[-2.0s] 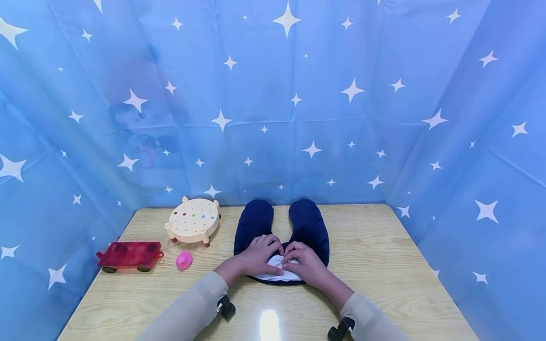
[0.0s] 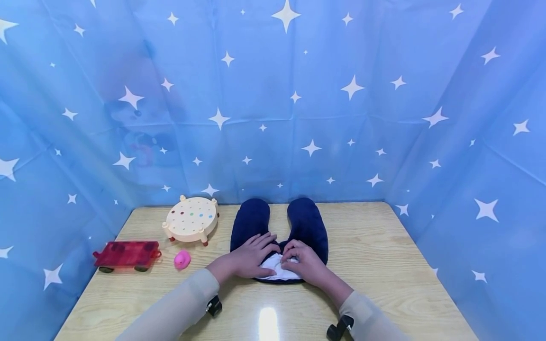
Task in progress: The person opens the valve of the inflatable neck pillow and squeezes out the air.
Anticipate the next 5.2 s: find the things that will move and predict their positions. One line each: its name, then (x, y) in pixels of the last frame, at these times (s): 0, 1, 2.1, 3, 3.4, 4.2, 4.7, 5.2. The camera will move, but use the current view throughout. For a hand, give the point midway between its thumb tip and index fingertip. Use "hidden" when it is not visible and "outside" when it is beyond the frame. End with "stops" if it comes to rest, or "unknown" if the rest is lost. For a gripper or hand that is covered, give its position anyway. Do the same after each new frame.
left hand: (285, 262) (283, 255) (267, 201) (273, 228) (275, 243) (278, 251) stops

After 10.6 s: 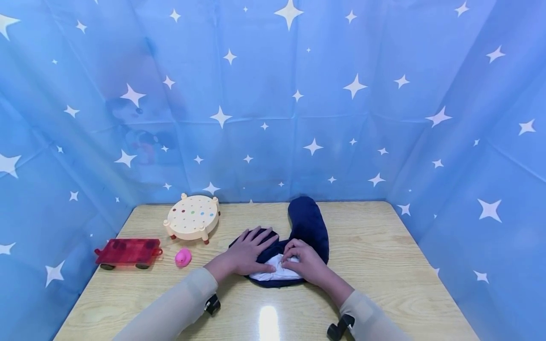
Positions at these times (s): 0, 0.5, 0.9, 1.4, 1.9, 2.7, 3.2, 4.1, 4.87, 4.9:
right hand: (288, 264) (288, 264) (288, 264) (287, 265) (287, 264) (287, 264) (288, 264) (297, 256) (305, 199) (304, 199)

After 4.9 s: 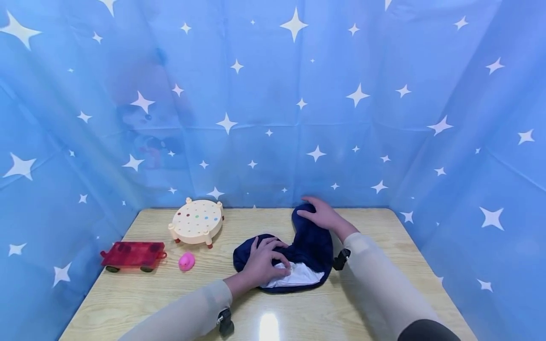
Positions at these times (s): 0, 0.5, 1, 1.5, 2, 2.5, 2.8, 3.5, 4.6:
right hand: (307, 205) (308, 205) (310, 216) (310, 232) (308, 248) (306, 251) stops

